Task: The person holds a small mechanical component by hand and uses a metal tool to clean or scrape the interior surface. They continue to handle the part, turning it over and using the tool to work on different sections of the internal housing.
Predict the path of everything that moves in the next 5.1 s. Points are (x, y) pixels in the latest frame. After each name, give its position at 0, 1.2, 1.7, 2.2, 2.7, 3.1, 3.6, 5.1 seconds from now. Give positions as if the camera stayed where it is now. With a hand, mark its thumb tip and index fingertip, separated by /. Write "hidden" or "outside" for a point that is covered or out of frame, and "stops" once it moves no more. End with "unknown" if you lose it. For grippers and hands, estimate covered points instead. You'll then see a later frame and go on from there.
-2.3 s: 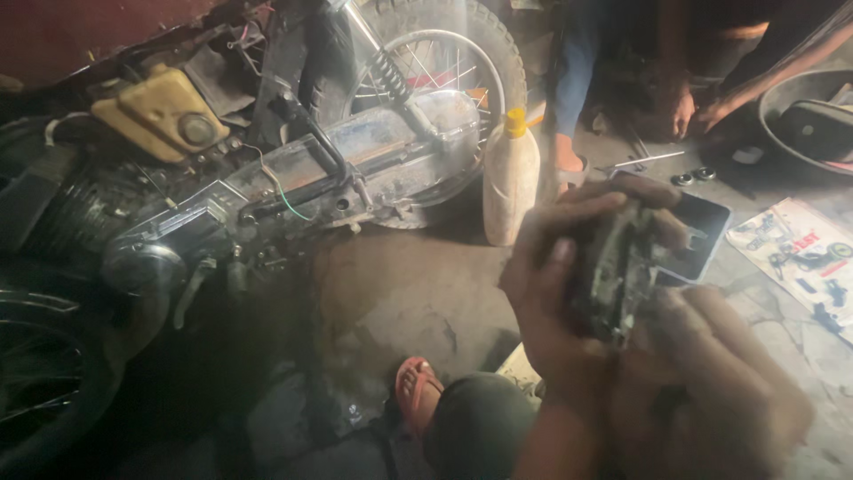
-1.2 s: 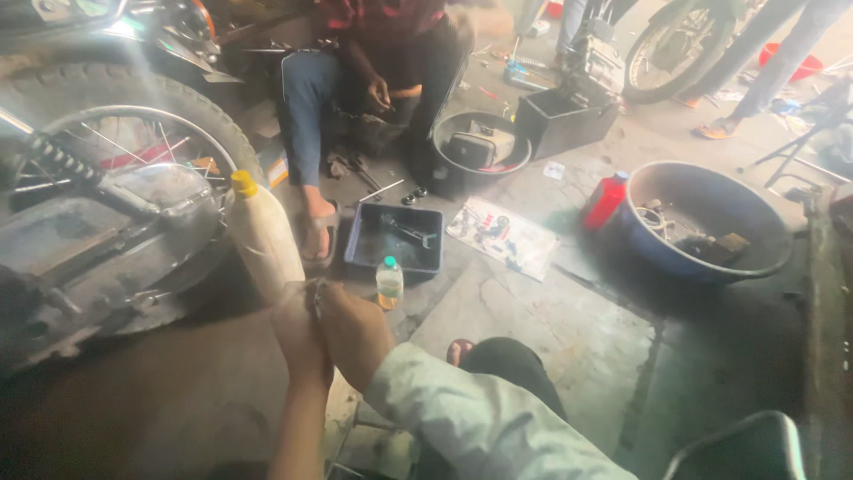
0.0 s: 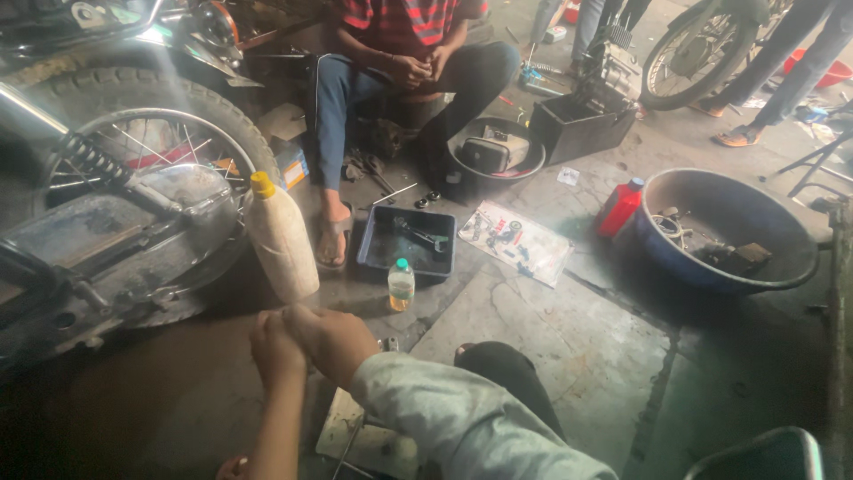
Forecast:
small ribbed metal engine cover: hidden (265, 318) (271, 334) (271, 339) (270, 340) (268, 339) (261, 339) hidden
flat metal scraper blade: hidden hidden (284, 291) (291, 271) (285, 269) (283, 273) (292, 287) hidden
left hand: (275, 312)/(289, 316) (240, 283)/(259, 300) (250, 292)/(272, 302) (252, 297)/(275, 305) (251, 299)/(276, 306) (250, 298)/(273, 306) (238, 296)/(257, 313) unknown
right hand: (300, 332)/(297, 324) (275, 309)/(260, 288) (278, 315)/(275, 295) (286, 312)/(282, 294) (285, 314)/(290, 300) (274, 308)/(296, 302) (293, 306)/(293, 298) unknown

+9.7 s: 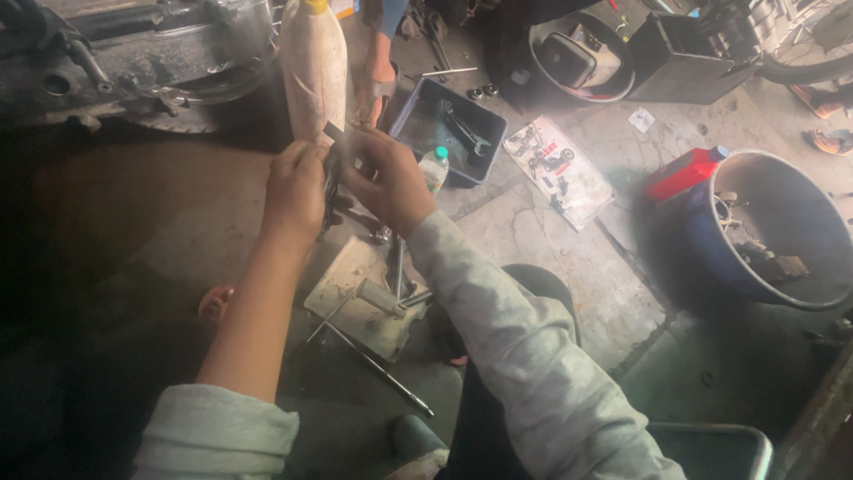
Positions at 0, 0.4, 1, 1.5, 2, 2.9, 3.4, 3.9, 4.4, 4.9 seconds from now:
small ribbed metal engine cover: (331, 187) (330, 186) (328, 193) (324, 198) (324, 209) (322, 214) (264, 198) (242, 225) (273, 231) (271, 238)
flat metal scraper blade: (337, 136) (337, 136) (340, 143) (334, 144) (333, 157) (329, 158) (348, 192) (336, 219) (320, 203) (320, 231)
left hand: (320, 147)/(331, 166) (320, 148)/(330, 165) (315, 152)/(323, 168) (308, 161)/(322, 177) (307, 172)/(329, 187) (305, 172)/(334, 180) (201, 153)/(257, 142) (165, 168)/(219, 146) (208, 172)/(261, 166) (204, 179)/(266, 174)
right hand: (344, 165)/(337, 149) (344, 168)/(337, 148) (348, 164)/(344, 149) (333, 184)/(333, 167) (334, 190)/(328, 174) (334, 191)/(328, 175) (395, 214)/(379, 198) (361, 245)/(357, 216) (348, 217)/(347, 198) (346, 245)/(342, 225)

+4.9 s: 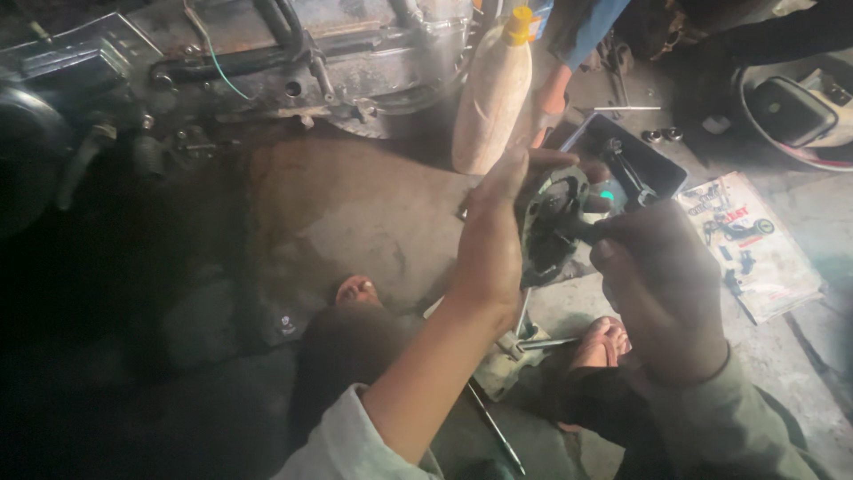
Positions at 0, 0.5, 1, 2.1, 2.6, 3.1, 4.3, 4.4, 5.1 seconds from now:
small ribbed metal engine cover: (552, 227) (552, 223) (542, 213) (515, 215) (531, 206) (536, 216) (524, 223) stops
flat metal scraper blade: (580, 231) (591, 233) (578, 253) (561, 267) (544, 256) (545, 242) hidden hidden (560, 248)
left hand: (513, 155)/(566, 164) (518, 156)/(571, 161) (503, 146)/(574, 152) (474, 175)/(521, 161) (490, 160)/(542, 152) (507, 166)/(550, 168) (495, 184)/(533, 178) (492, 183)/(532, 174) (489, 187)/(525, 179)
right hand: (607, 252)/(609, 231) (619, 256)/(620, 237) (591, 272)/(594, 255) (578, 277)/(582, 262) (557, 274)/(532, 258) (549, 261)/(537, 259) (547, 272)/(547, 261) (545, 276)/(550, 265) (557, 271)/(568, 233)

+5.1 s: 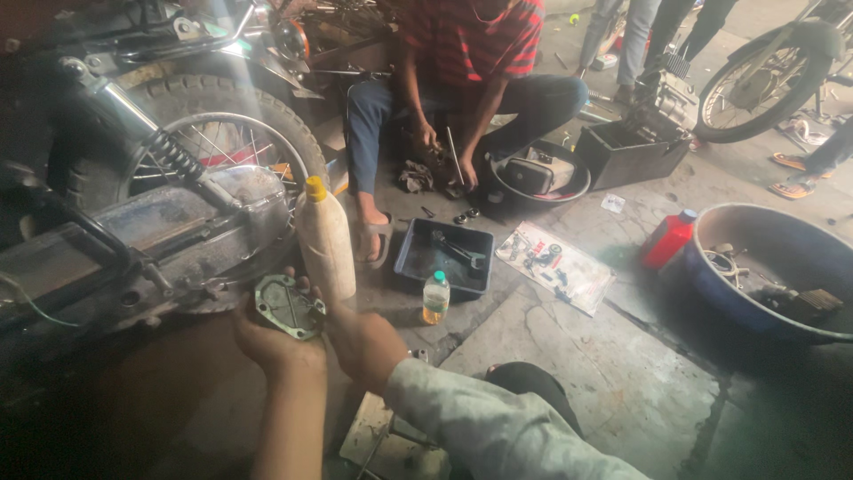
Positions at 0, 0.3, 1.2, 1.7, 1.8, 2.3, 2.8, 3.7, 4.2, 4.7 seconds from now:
small ribbed metal engine cover: (289, 307) (286, 309) (286, 302) (287, 297) (292, 296) (289, 304) (295, 304) (255, 318) hidden hidden
left hand: (244, 297)/(273, 274) (242, 301)/(270, 276) (224, 293)/(260, 273) (233, 284)/(269, 264) (235, 288)/(274, 265) (232, 301)/(277, 275) (245, 298)/(290, 276) (198, 318)/(235, 293) unknown
right hand: (332, 329)/(325, 296) (330, 334)/(330, 322) (336, 324)/(334, 316) (341, 323)/(340, 309) (339, 326)/(341, 311) (335, 324)/(344, 316) (328, 334)/(324, 292) (300, 353)/(291, 336) (290, 400)/(274, 382) unknown

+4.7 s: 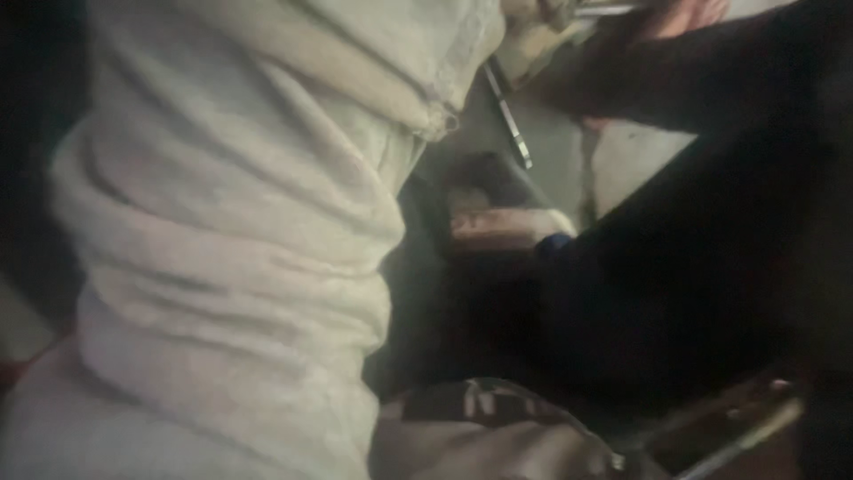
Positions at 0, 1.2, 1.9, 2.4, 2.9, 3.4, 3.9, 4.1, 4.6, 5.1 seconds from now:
small ribbed metal engine cover: hidden hidden (456, 200) (471, 167) (458, 172) (444, 161) (460, 143) (459, 140) (457, 143) (456, 148)
steel T-handle socket wrench: (504, 113) (504, 113) (504, 113) (511, 118) (502, 117) (499, 73) (504, 89) (502, 94) (488, 67) (483, 63)

